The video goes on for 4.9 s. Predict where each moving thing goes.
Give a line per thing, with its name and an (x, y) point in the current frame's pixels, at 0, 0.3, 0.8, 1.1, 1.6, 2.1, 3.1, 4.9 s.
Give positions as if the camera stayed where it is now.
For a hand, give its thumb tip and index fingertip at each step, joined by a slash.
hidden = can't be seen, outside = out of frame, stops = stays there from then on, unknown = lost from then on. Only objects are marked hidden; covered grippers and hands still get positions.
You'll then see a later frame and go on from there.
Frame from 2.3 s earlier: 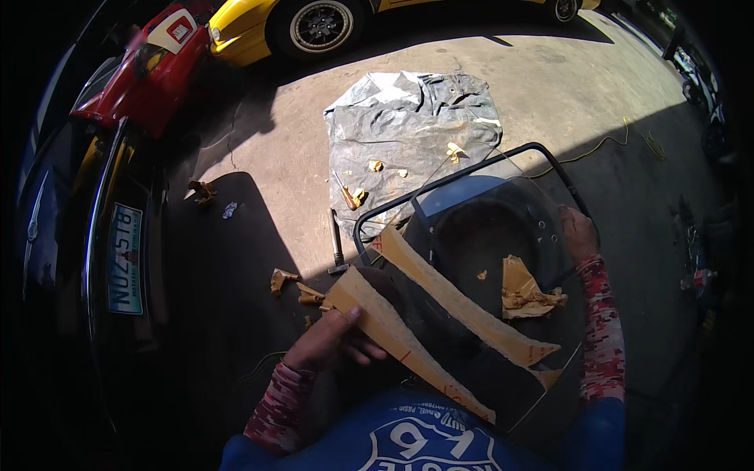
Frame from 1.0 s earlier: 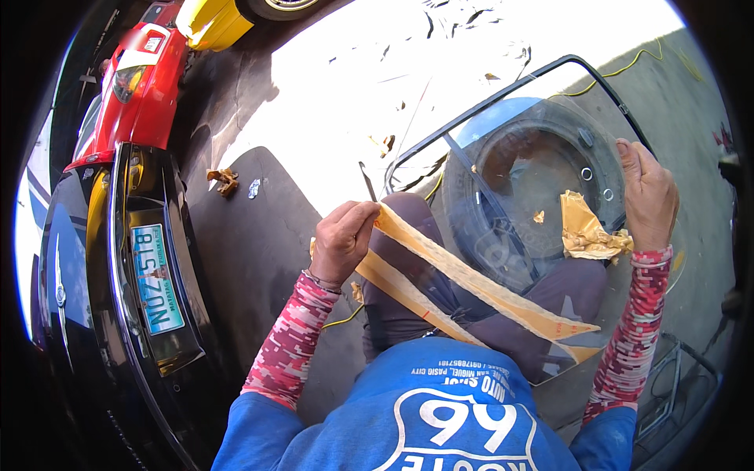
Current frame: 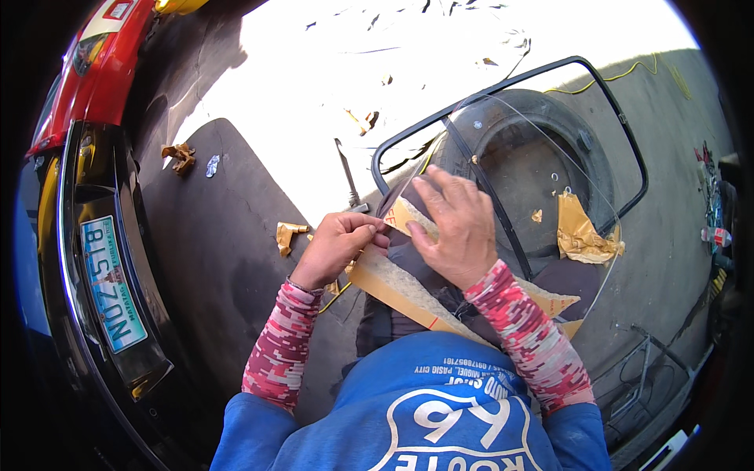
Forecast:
clear acrylic window pane with brown backing paper strips: (495, 241) (484, 233) (466, 224) (462, 224) (463, 226) (466, 227) (506, 252) (686, 394)
left hand: (371, 225)/(384, 226) (372, 228)/(387, 229) (375, 235)/(391, 234) (376, 235)/(393, 233) (376, 235)/(394, 234) (377, 225)/(381, 215) (368, 185)/(370, 206) unknown
right hand: (419, 225)/(420, 184) (391, 224)/(394, 203) (392, 220)/(395, 207) (396, 220)/(397, 213) (394, 219)/(396, 212) (457, 244)/(445, 213) (611, 257)/(611, 253) unknown

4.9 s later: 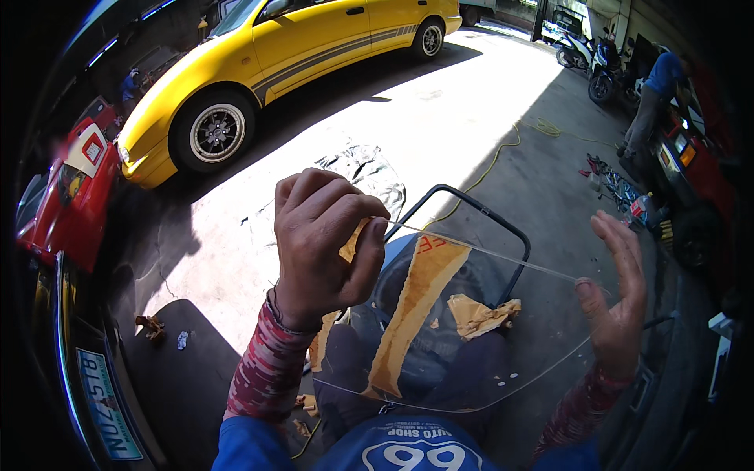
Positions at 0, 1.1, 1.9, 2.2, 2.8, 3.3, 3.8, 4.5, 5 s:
clear acrylic window pane with brown backing paper strips: (454, 318) (441, 312) (443, 310) (446, 310) (441, 311) (438, 314) (457, 305) (467, 310) (465, 303)
left hand: (374, 218)/(374, 217) (395, 258)/(403, 246) (402, 254)/(401, 235) (412, 255)/(410, 242) (410, 255)/(408, 234) (421, 248)/(413, 239) (400, 245)/(400, 236) (381, 234)/(383, 234) (389, 239)/(383, 223)
right hand: (574, 284)/(591, 231) (441, 292)/(481, 278) (441, 291)/(477, 265) (445, 293)/(479, 264) (442, 287)/(477, 265) (446, 285)/(478, 261) (437, 280)/(472, 256) (435, 275)/(464, 249) (436, 267)/(466, 241)

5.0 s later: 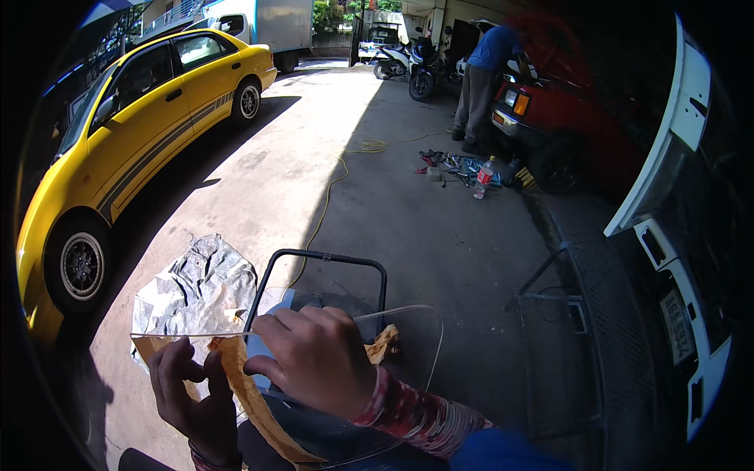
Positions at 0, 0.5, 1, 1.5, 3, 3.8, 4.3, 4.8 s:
clear acrylic window pane with brown backing paper strips: (295, 383) (294, 379) (291, 377) (290, 380) (290, 383) (290, 384) (290, 385) (278, 388)
left hand: (208, 355)/(192, 347) (210, 344)/(207, 344) (208, 345)/(208, 347) (209, 347)/(209, 350) (215, 352)/(211, 354) (218, 351)/(211, 349) (225, 351)/(208, 328) (229, 347)/(219, 340)

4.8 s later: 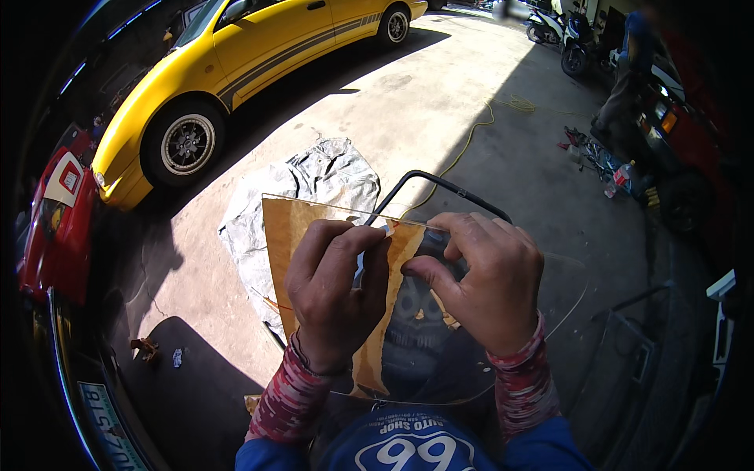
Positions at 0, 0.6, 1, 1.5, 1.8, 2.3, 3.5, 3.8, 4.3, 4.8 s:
clear acrylic window pane with brown backing paper strips: (418, 306) (421, 308) (436, 309) (433, 307) (433, 309) (435, 310) (428, 307) stops
left hand: (378, 244)/(376, 231) (383, 250)/(381, 232) (364, 241)/(367, 230) (368, 232)/(367, 224) (367, 230)/(367, 223) (367, 238)/(366, 231) (367, 237)/(367, 226) (364, 235)/(366, 228) (371, 228)/(369, 222) (370, 230)/(371, 225)

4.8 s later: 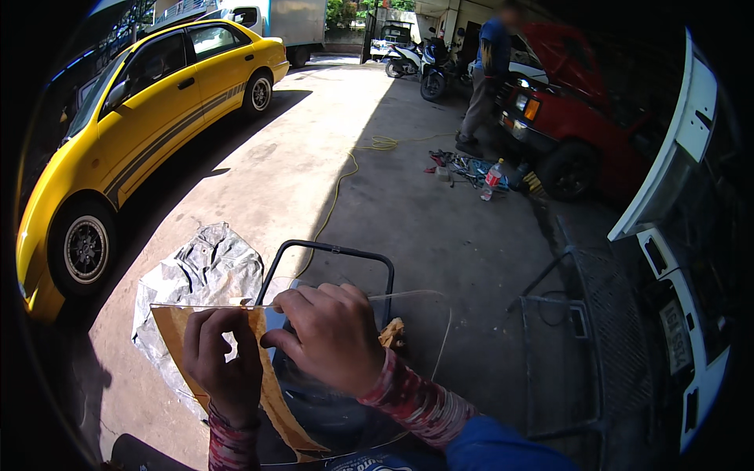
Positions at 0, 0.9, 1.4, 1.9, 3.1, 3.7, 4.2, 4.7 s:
clear acrylic window pane with brown backing paper strips: (304, 365) (306, 366) (291, 373) stops
left hand: (237, 318)/(234, 314) (241, 317)/(234, 312) (255, 319)/(244, 320) (254, 327)/(238, 316) (252, 335)/(242, 334) (246, 333)/(240, 326) (250, 337)/(247, 329) (250, 347)/(246, 332)
right hand: (273, 336)/(283, 309) (273, 332)/(281, 305) (286, 334)/(287, 309) (285, 338)/(290, 311) (287, 348)/(287, 318) (283, 345)/(287, 306) (285, 351)/(286, 314) (288, 355)/(286, 321)

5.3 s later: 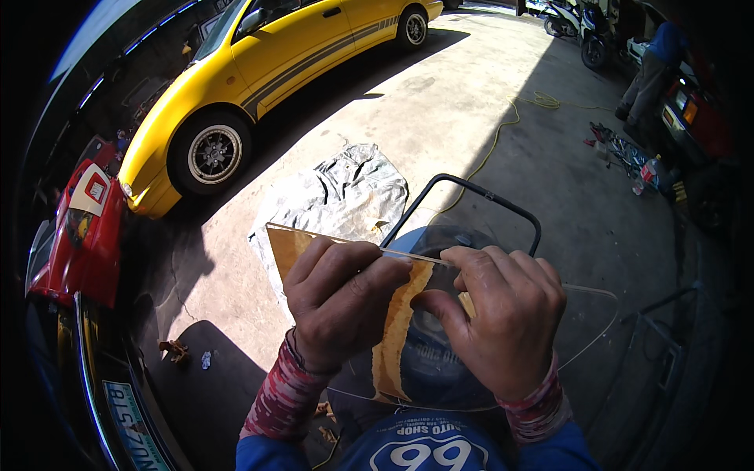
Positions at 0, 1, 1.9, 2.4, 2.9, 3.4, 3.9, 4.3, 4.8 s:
clear acrylic window pane with brown backing paper strips: (430, 323) (429, 323) (431, 261) (411, 294) (413, 299) (411, 307) (401, 305) stops
left hand: (395, 279)/(403, 262) (402, 275)/(404, 258) (212, 333)/(193, 320) (332, 309)/(330, 299) (452, 333)/(449, 325) (451, 345)/(446, 333) (443, 346)/(442, 337) stops
right hand: (434, 296)/(450, 258) (433, 293)/(451, 257) (549, 255)/(540, 260) (484, 317)/(471, 317) (443, 339)/(447, 304) (426, 353)/(437, 303) (424, 360)/(428, 317) stops

